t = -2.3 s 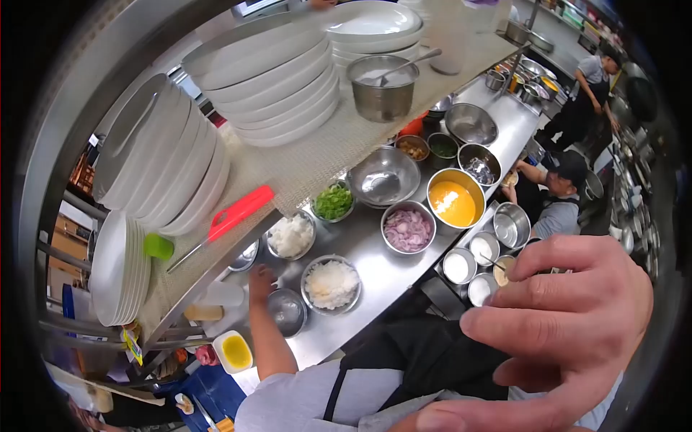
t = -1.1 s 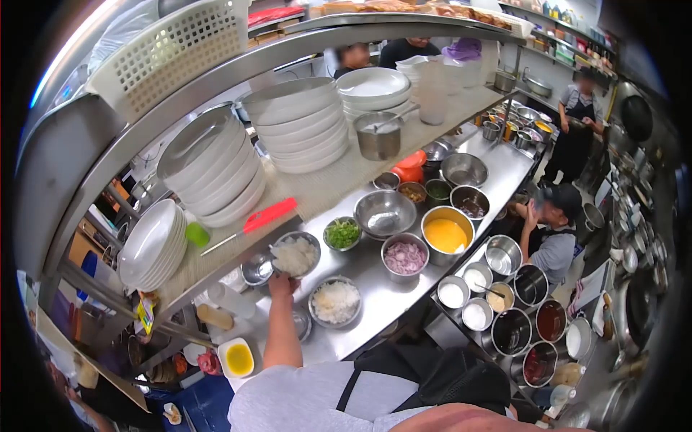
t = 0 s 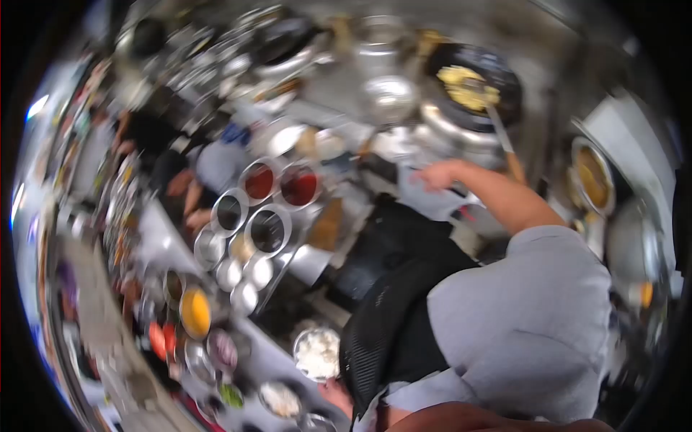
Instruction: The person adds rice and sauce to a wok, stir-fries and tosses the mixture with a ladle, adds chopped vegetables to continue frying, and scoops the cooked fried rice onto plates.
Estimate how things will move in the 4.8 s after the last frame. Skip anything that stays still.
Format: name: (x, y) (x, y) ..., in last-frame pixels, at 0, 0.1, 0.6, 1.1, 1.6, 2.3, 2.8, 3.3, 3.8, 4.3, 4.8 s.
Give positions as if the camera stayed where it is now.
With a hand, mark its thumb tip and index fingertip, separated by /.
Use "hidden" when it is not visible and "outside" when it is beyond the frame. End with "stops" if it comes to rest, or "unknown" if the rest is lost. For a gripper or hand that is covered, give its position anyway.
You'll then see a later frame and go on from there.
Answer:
small steel rice bowl: (319, 353) (336, 330) (452, 52) (458, 59) outside (465, 404) outside (351, 426) stops
larger steel rice bowl: (280, 400) (280, 400) (280, 400) (280, 400) (280, 400) (280, 400) (279, 405) outside (506, 308) (464, 123) (447, 89)
long steel ladle with wooden handle: (497, 124) (497, 124) (525, 122) (560, 71) (484, 101) hidden hidden (475, 117) stops
left hand: (330, 379)/(324, 373) (330, 361)/(323, 355) (424, 70)/(419, 71) (442, 52)/(440, 48) (456, 0)/outside (490, 367)/(495, 372) (372, 423)/(372, 424) (409, 422)/(408, 421) (497, 277)/(495, 274) (429, 124)/(432, 124) (413, 105)/(413, 104)
right hand: (413, 189)/(403, 183) (460, 141)/(451, 128) (536, 176)/(540, 157) (562, 123)/(564, 99) (479, 132)/(483, 115) (353, 370)/(359, 370) (272, 391)/(275, 390) (269, 422)/(273, 426) (493, 336)/(494, 328) (459, 216)/(457, 219) (471, 213)/(467, 213)

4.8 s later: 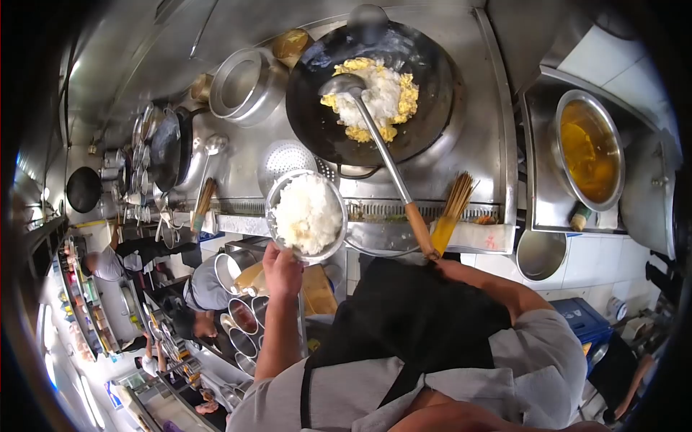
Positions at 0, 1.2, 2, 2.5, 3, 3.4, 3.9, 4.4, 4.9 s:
larger steel rice bowl: (306, 216) (305, 49) (237, 247) outside outside outside hidden hidden hidden
long steel ladle with wooden handle: (384, 151) (478, 155) (391, 120) (403, 123) (331, 68) (389, 120) (462, 134) (422, 148) (412, 121)
plastic sauce squeeze bottle: hidden hidden hidden (264, 292) (264, 292) (264, 292) (253, 286) (244, 178) (279, 131)
left hand: (289, 247)/(288, 245) (301, 65)/(303, 56) (258, 251)/(258, 247) outside outside (307, 328)/(293, 321) (265, 276)/(249, 294) (256, 193)/(236, 157) (284, 150)/(272, 119)
right hand: (431, 276)/(430, 267) (471, 273)/(488, 245) (423, 194)/(413, 167) (416, 174)/(399, 155) (375, 212)/(351, 179) (393, 236)/(375, 204) (502, 230)/(487, 193) (471, 224)/(455, 201) (459, 207)/(439, 179)

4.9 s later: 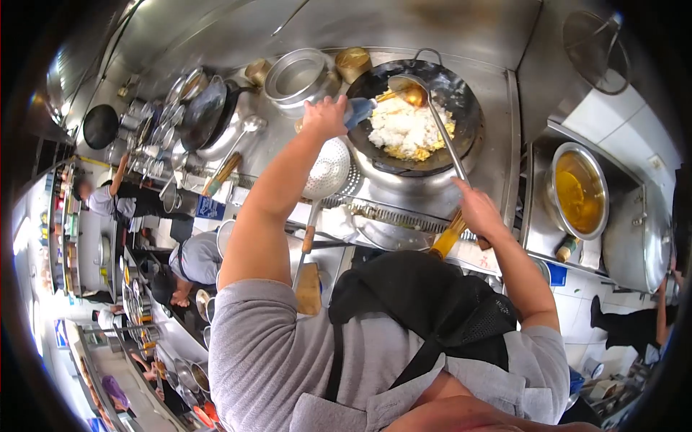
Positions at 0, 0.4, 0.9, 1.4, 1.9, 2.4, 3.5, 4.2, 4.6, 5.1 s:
long steel ladle with wooden handle: (446, 138) (436, 139) (401, 57) (381, 67) (353, 77) (391, 70) (401, 57) (352, 72) (417, 61) (418, 77)
black two-handled wok: (413, 117) (413, 117) (413, 117) (413, 117) (413, 117) (408, 116) (392, 119) (388, 111) (388, 111) (400, 108)
plastic sauce squeeze bottle: (344, 114) (304, 162) (272, 247) stops
white folded cloth: (336, 220) (336, 220) (336, 220) (342, 219) (335, 198) (383, 172) (377, 170) (311, 222) (353, 198) (384, 170)
left hand: (342, 130)/(340, 103) (315, 179)/(291, 154) (284, 245)/(259, 252) (341, 230)/(326, 216) (332, 186)/(338, 184) (379, 153)/(388, 161) (375, 161)/(381, 166) (309, 213)/(316, 212) (348, 182)/(359, 187) (391, 158)/(393, 162)
right hand: (472, 203)/(460, 180) (452, 181)/(449, 179) outside (367, 19)/(377, 22) (346, 37)/(357, 42) (383, 10)/(398, 16) outside (334, 24)/(343, 32) (419, 1)/(432, 14) (415, 33)/(424, 41)

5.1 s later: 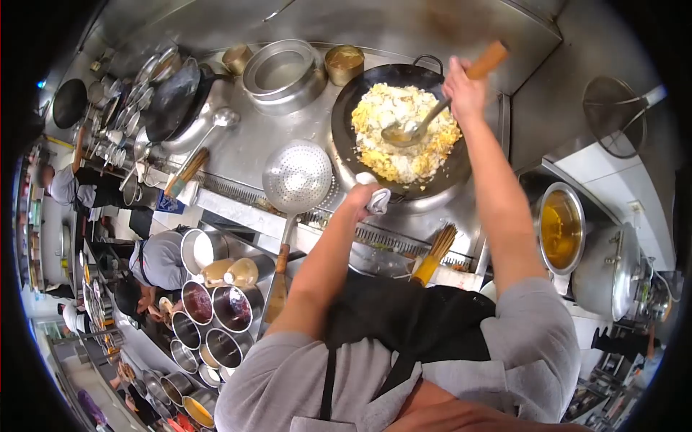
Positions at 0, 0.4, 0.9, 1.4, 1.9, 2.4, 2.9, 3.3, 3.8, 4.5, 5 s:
long steel ladle with wooden handle: (439, 108) (443, 110) (421, 115) (493, 62) (387, 97) (387, 109) (446, 125) (441, 125) (432, 136) (453, 124) (443, 121)
black two-handled wok: (401, 130) (387, 161) (383, 149) (393, 133) (397, 134) (397, 134) (397, 134) (397, 134) (397, 140) (380, 166) (380, 168)
white folded cloth: (374, 194) (372, 211) (366, 202) (372, 194) (322, 234) stops
left hand: (383, 182)/(384, 186) (374, 199)/(380, 201) (368, 200)/(374, 203) (375, 188)/(378, 191) (324, 242)/(317, 221) (298, 372)/(303, 373) outside/(181, 410) (295, 297)/(300, 286) (391, 210)/(377, 212) (380, 242)/(369, 242) (378, 231)/(368, 232)
right hand: (448, 58)/(455, 69) (488, 8)/(489, 29) (437, 17)/(444, 34) unknown

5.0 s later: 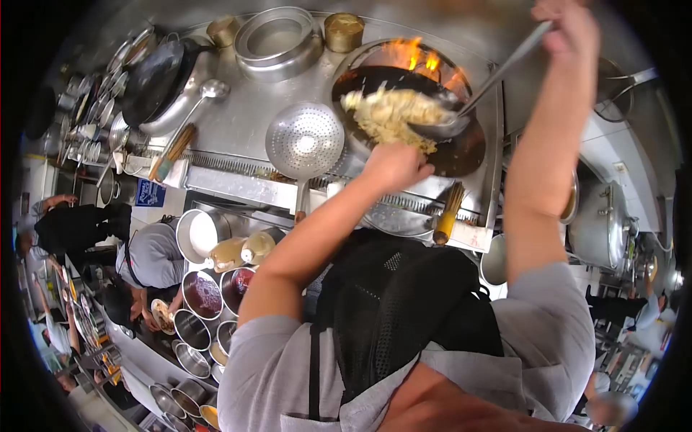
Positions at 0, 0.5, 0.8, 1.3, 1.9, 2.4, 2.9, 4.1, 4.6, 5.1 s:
long steel ladle with wooden handle: (500, 73) (516, 40) (452, 57) (481, 40) (448, 50) (474, 37) (479, 66) (494, 86) (510, 53) (475, 45)
black two-handled wok: (408, 122) (411, 95) (412, 88) (415, 88) (410, 89) (413, 91) (412, 99) (406, 119) (408, 100) (417, 89)
left hand: (424, 178)/(411, 182) (419, 158)/(407, 161) (424, 154)/(413, 158) (423, 153)/(411, 156) (422, 157)/(411, 159) (421, 155)/(409, 157) (422, 163)/(412, 163) (421, 184)/(406, 186) (419, 163)/(407, 165) (420, 154)/(409, 155)

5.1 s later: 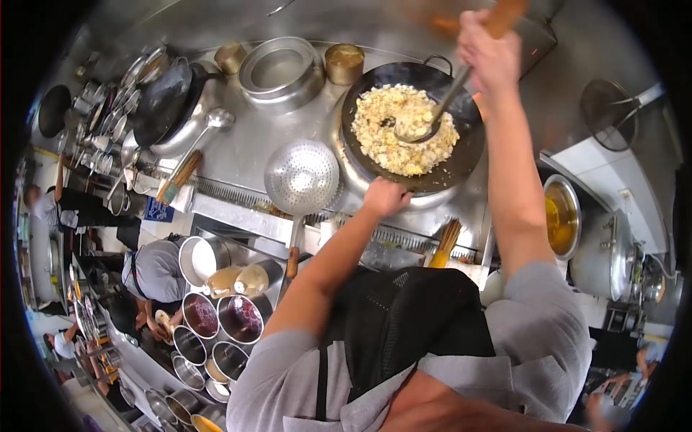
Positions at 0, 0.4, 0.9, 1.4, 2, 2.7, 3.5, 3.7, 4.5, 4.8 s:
long steel ladle with wooden handle: (454, 89) (444, 82) (412, 116) (472, 124) (478, 110) (493, 108) (462, 72) (434, 85) (532, 122) (462, 114)
black two-handled wok: (412, 126) (409, 127) (406, 131) (411, 129) (415, 125) (416, 121) (411, 122) (409, 123) (387, 188) (394, 161)
left hand: (410, 196)/(399, 197) (410, 196)/(399, 196) (405, 197)/(394, 197) (404, 195)/(393, 196) (405, 195)/(391, 196) (405, 196)/(392, 198) (407, 193)/(395, 196) (407, 193)/(394, 196) (410, 251)/(395, 248) (391, 249)/(384, 245)
right hand: (461, 22)/(471, 35) (423, 31)/(437, 47) (412, 73)/(424, 81) (483, 57)/(492, 69) (505, 51)/(509, 63) (524, 58)/(529, 68) (452, 37)/(463, 51) (417, 39)/(430, 49) (622, 44)/(617, 39) (508, 45)/(518, 58)

